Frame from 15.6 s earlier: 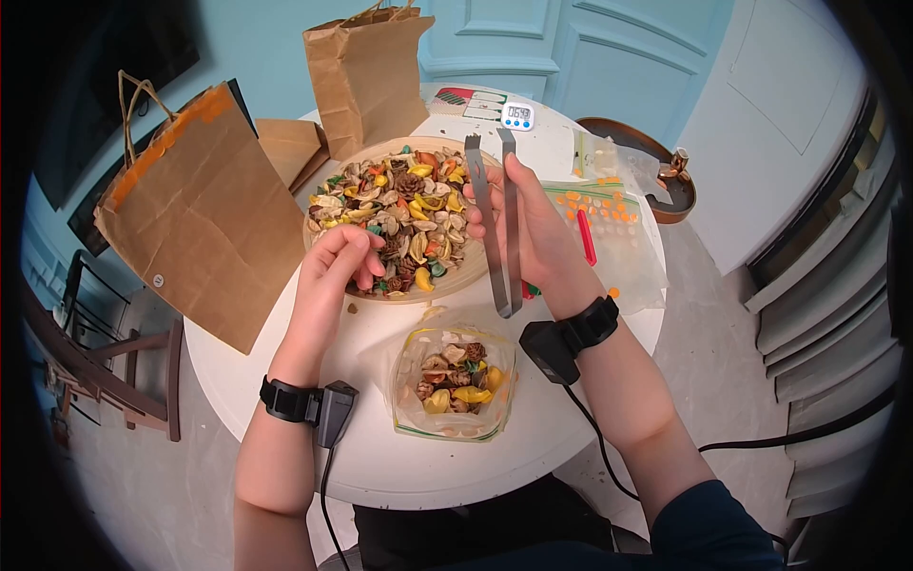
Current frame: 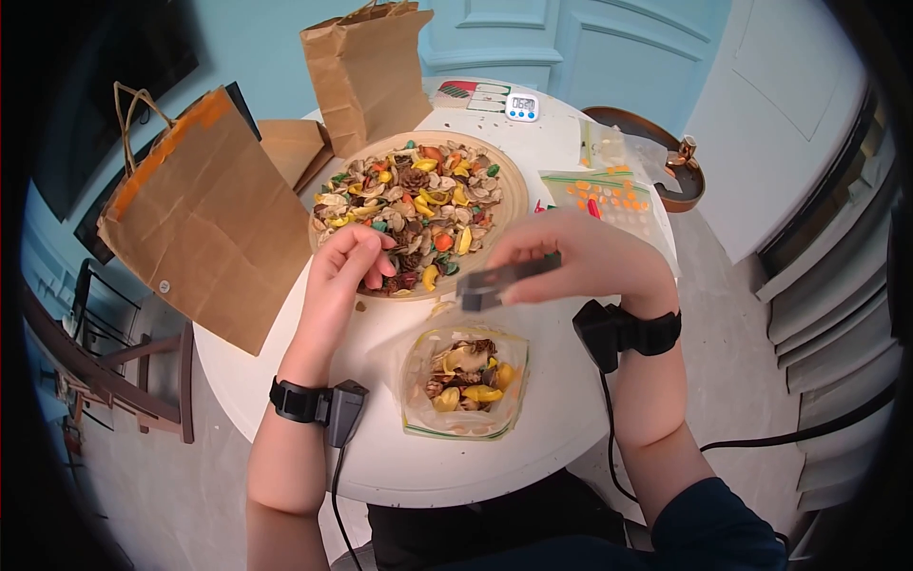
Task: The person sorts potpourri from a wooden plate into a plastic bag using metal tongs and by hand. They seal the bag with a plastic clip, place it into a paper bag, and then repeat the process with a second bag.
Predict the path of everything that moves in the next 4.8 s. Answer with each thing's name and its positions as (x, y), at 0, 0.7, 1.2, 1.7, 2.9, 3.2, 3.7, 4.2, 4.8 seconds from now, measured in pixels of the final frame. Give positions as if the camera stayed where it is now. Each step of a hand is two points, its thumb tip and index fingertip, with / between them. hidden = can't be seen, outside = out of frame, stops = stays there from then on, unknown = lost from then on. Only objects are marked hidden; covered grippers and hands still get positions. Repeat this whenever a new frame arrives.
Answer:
metal tongs: (516, 274) (542, 240) (527, 221) (539, 225) (533, 244) (534, 246) (547, 235) (504, 268) (540, 244)
right hand: (511, 302)/(507, 282) (495, 244)/(498, 226) (507, 227)/(512, 213) (510, 238)/(517, 214) (491, 259)/(493, 230) (486, 255)/(493, 239) (502, 232)/(509, 220) (495, 300)/(488, 269) (496, 251)/(500, 229)

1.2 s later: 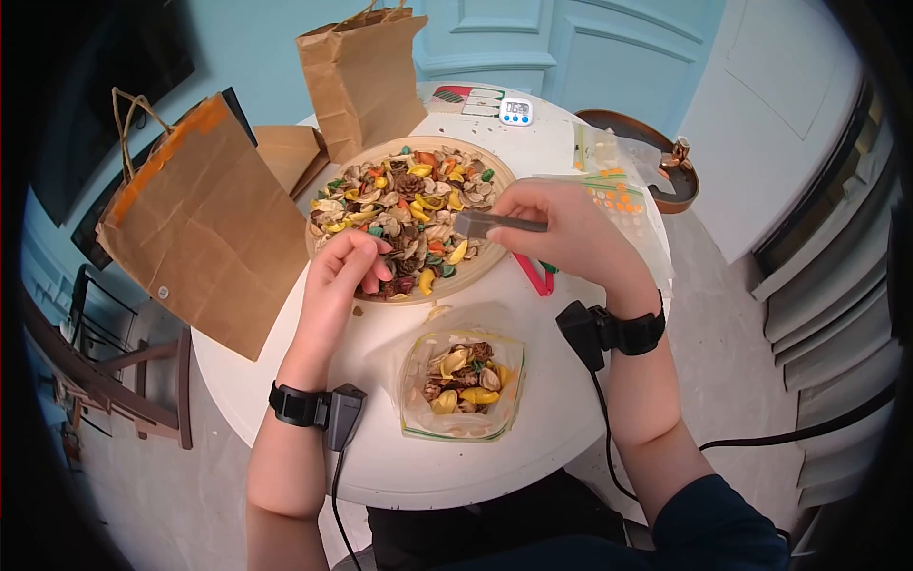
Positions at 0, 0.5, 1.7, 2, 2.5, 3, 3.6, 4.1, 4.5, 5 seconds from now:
metal tongs: (521, 226) (533, 229) (528, 248) (528, 250) (541, 238) (499, 271) (535, 247) (542, 239) (535, 245) (534, 235)
right hand: (501, 231)/(506, 217) (505, 242)/(511, 218) (486, 263)/(488, 235) (481, 259)/(488, 243) (497, 236)/(503, 224) (490, 303)/(484, 273) (491, 255)/(495, 233) (501, 245)/(509, 226) (493, 258)/(499, 228) (496, 234)/(505, 221)

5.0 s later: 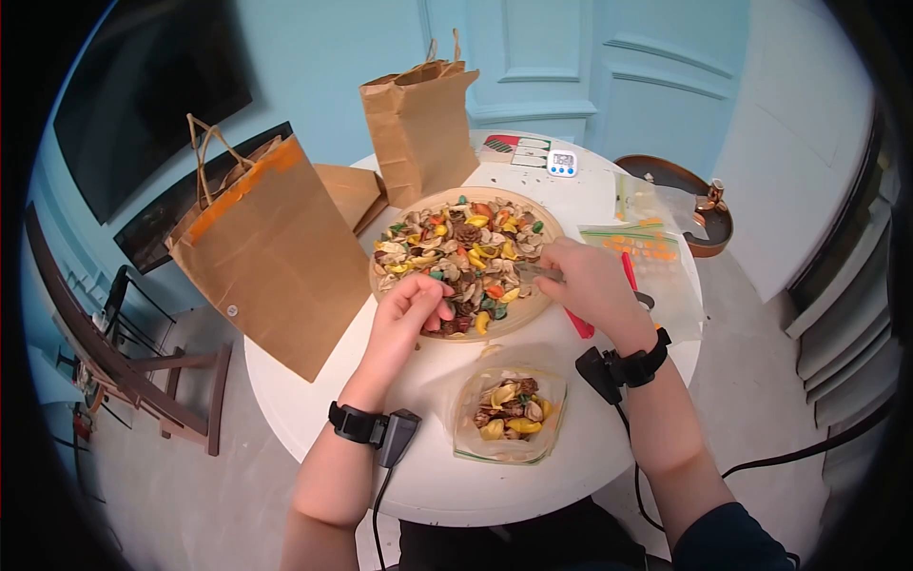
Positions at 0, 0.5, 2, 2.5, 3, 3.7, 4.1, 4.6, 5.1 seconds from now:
metal tongs: (578, 284) (552, 288) (553, 283) (575, 261) (576, 287) (564, 312) (561, 293) (574, 262) (562, 275)
right hand: (545, 283)/(553, 271) (538, 291)/(549, 278) (537, 293)/(546, 277) (544, 287)/(553, 255) (530, 288)/(541, 271) (547, 323)/(547, 309) (541, 274)/(526, 271) (583, 203)/(554, 215) (575, 211)/(547, 216)

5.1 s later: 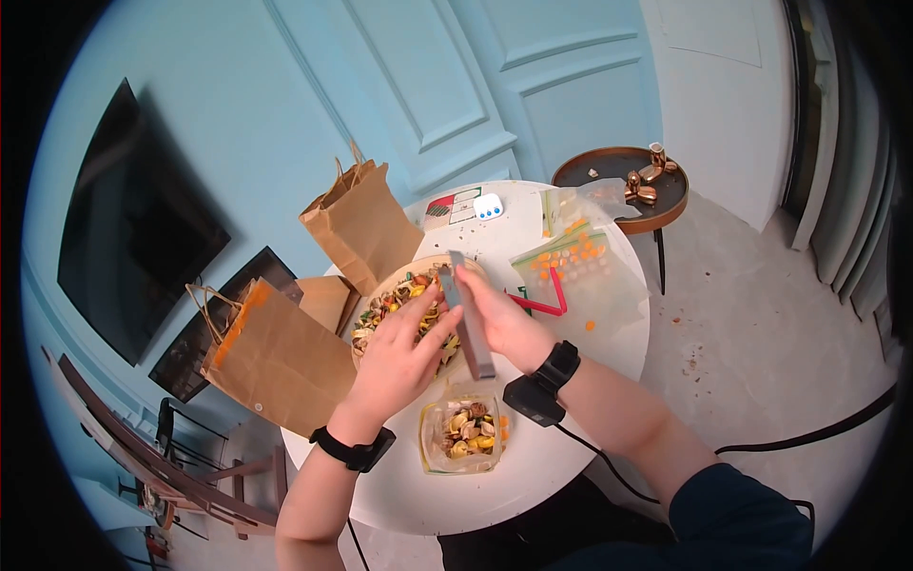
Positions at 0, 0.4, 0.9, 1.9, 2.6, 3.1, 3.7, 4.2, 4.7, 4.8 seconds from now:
metal tongs: (468, 317) (457, 350) (358, 307) (325, 320) (344, 343) (344, 313) (375, 275) (353, 283) (354, 380) (330, 350)
large brown pine cone: (409, 304) (409, 304) (409, 304) (409, 304) (409, 304) (409, 304) (412, 302) (411, 304) (448, 417) (448, 417)
small brown pine cone: hidden hidden hidden (366, 350) (408, 373) (454, 435) stops
left hand: (434, 353)/(457, 310) (438, 352)/(448, 321) (368, 319)/(363, 291) (352, 339)/(348, 328) (372, 365)/(370, 351) (364, 328)/(367, 314) (393, 288)/(385, 275) (373, 298)/(370, 285) (385, 409)/(373, 381) (358, 374)/(348, 351)
right hand: (459, 264)/(440, 277) (431, 294)/(413, 307) (414, 341)/(396, 329) (455, 286)/(444, 284) unknown

